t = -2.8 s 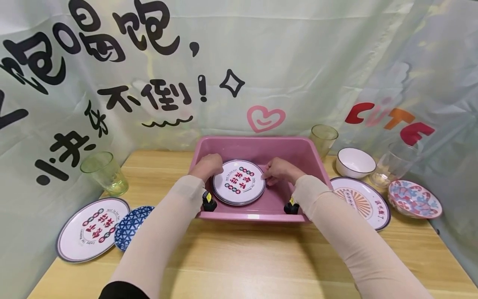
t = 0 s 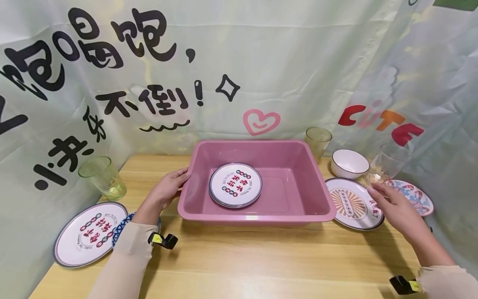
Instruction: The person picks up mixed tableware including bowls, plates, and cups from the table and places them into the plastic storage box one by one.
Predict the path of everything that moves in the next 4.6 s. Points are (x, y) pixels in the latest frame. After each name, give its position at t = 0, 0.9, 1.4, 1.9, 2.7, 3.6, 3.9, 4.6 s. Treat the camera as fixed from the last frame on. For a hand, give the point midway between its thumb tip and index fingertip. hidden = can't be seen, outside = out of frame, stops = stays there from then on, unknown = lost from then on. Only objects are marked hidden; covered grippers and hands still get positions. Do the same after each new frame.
right hand: (377, 187) (395, 211) (392, 217) (381, 219) (382, 220) (385, 219) (385, 218) (387, 214)

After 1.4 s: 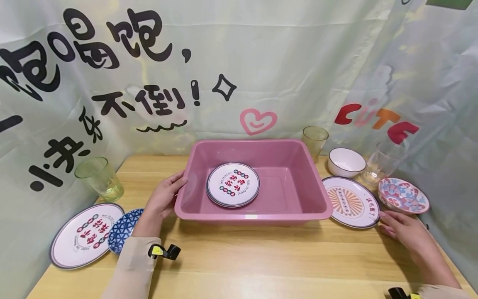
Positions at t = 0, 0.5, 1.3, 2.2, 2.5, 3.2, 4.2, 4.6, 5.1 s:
white plate with orange sunburst: (349, 202) (349, 202) (349, 202) (351, 202) (352, 202) (353, 201) (368, 189) (376, 177) (367, 162)
right hand: (388, 215) (378, 217) (379, 218) (381, 217) (381, 216) (384, 212) (405, 195) (419, 182) (408, 165)

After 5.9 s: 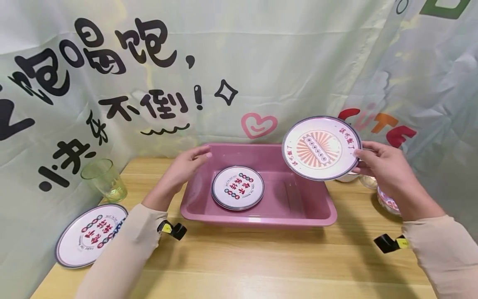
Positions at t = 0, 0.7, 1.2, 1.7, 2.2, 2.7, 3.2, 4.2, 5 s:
white plate with orange sunburst: (322, 148) (288, 143) (269, 144) (256, 149) (244, 156) (241, 167) (239, 174) (239, 183) (239, 184)
left hand: (215, 150) (233, 139) (238, 134) (233, 138) (227, 142) (223, 153) (218, 164) (217, 172) (218, 173)
right hand: (361, 147) (324, 140) (302, 141) (286, 147) (272, 152) (267, 163) (265, 171) (265, 180) (267, 181)

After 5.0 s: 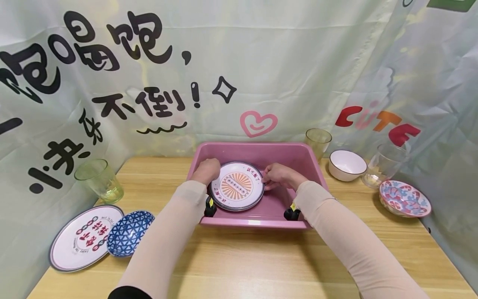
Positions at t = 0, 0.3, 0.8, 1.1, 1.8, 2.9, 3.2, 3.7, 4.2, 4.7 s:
left hand: (216, 173) (216, 173) (216, 173) (218, 170) (228, 162) (201, 163) (185, 164) (153, 175) (119, 194) (92, 214)
right hand: (266, 181) (267, 181) (267, 182) (267, 177) (274, 165) (319, 170) (324, 176) (327, 181) (324, 184) (323, 185)

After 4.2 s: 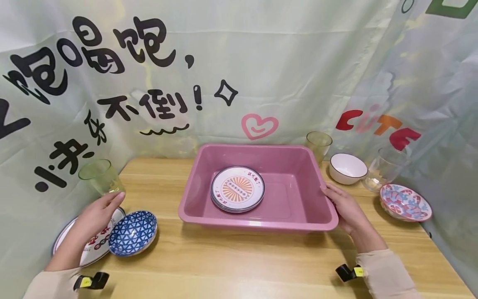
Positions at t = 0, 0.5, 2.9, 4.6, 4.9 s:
white plate with red characters and circle pattern: (91, 240) (91, 240) (97, 227) hidden (77, 204)
left hand: (122, 194) (95, 213) (61, 231) unknown

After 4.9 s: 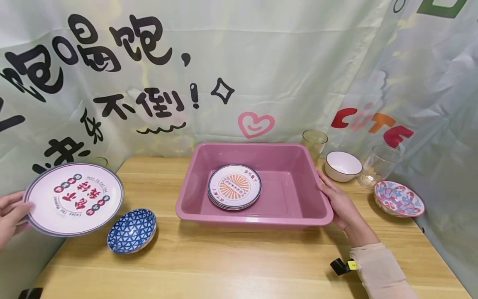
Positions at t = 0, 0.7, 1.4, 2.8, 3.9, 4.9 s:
white plate with red characters and circle pattern: (74, 199) (100, 177) (131, 162) (194, 154) (232, 147) (236, 164)
left hand: (32, 198) (63, 177) (99, 158) (168, 146) (209, 142) (217, 158)
right hand: (323, 177) (323, 177) (328, 173) (278, 145) (261, 147) (263, 165)

